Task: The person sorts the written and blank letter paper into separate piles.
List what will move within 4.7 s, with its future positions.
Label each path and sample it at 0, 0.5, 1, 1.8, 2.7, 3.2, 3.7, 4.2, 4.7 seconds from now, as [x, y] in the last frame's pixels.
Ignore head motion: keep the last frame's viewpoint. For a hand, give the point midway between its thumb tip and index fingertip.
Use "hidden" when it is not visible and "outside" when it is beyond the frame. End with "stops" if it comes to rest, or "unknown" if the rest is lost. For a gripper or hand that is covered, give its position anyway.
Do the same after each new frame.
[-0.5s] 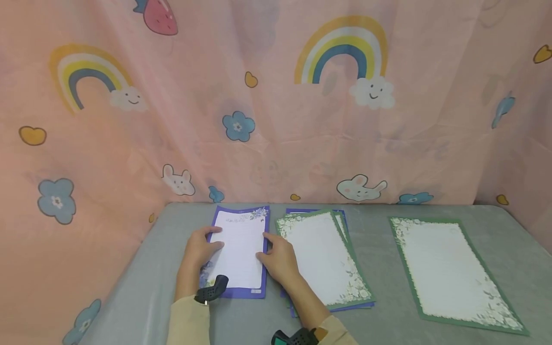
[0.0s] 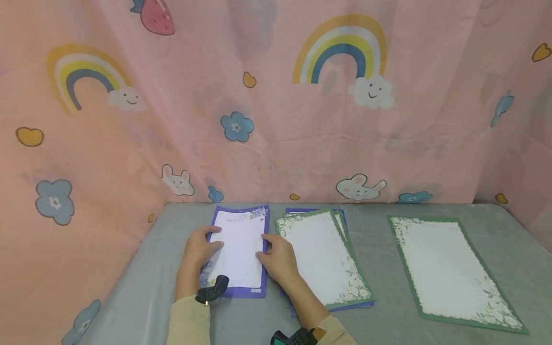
left hand: [228, 235] [229, 235] [227, 235] [238, 224] [267, 218] [274, 223] [283, 228] [290, 237] [294, 239]
right hand: [268, 243] [267, 244] [272, 242] [282, 229] [346, 214] [357, 217] [352, 227] [350, 233] [350, 234]

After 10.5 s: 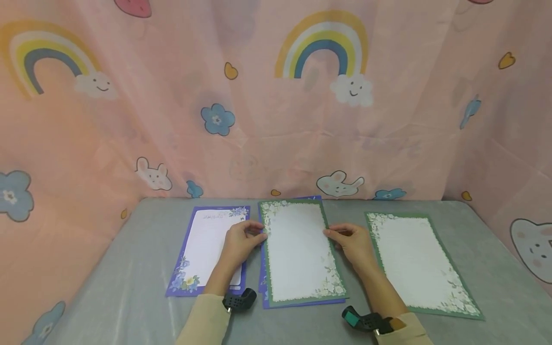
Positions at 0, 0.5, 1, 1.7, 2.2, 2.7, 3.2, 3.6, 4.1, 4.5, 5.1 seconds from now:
green-bordered floral letter paper: [299, 250] [301, 248] [300, 247] [301, 246] [300, 246] [300, 247] [300, 249] [300, 249] [302, 249] [305, 244] [311, 232]
left hand: [273, 231] [273, 232] [278, 234] [280, 232] [286, 238] [283, 234] [282, 233] [281, 236] [282, 236] [286, 230] [290, 220]
right hand: [334, 229] [335, 229] [334, 227] [329, 227] [326, 230] [327, 230] [328, 229] [327, 231] [327, 231] [332, 225] [341, 214]

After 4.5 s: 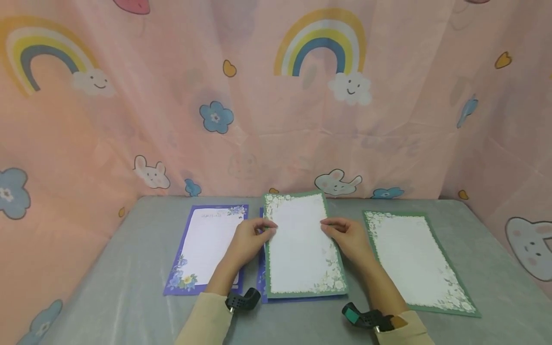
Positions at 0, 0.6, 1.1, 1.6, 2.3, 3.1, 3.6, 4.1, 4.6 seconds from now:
green-bordered floral letter paper: [303, 242] [307, 235] [357, 232] [414, 230] [417, 236] [424, 247] [421, 258] stops
left hand: [284, 228] [288, 218] [329, 213] [378, 215] [382, 228] [390, 241] [390, 254] stops
right hand: [330, 224] [339, 213] [385, 211] [444, 204] [446, 213] [452, 225] [443, 238] [446, 242] [442, 244]

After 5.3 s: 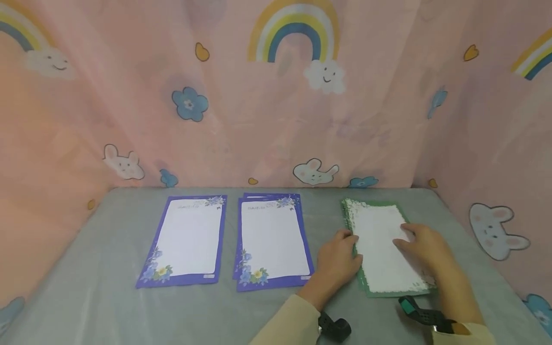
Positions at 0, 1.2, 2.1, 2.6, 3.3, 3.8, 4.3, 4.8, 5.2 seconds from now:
left hand: [365, 243] [330, 226] [253, 204] [259, 210] [250, 219] stops
right hand: [404, 233] [404, 234] [339, 192] [313, 206] [309, 216] [310, 219] [310, 221] [311, 220] [316, 216]

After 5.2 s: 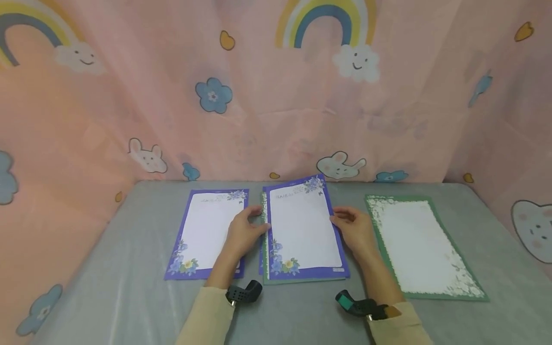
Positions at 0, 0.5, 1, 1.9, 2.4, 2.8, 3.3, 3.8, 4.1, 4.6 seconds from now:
purple-bordered floral letter paper: [303, 227] [303, 221] [301, 219] [296, 217] [292, 213] [291, 213] [290, 209] [286, 208] [277, 213] [241, 225]
left hand: [273, 215] [278, 215] [279, 214] [273, 207] [267, 203] [265, 202] [263, 199] [257, 196] [246, 201] [214, 209]
right hand: [340, 212] [342, 208] [341, 205] [333, 205] [332, 202] [332, 203] [335, 201] [332, 199] [320, 200] [286, 212]

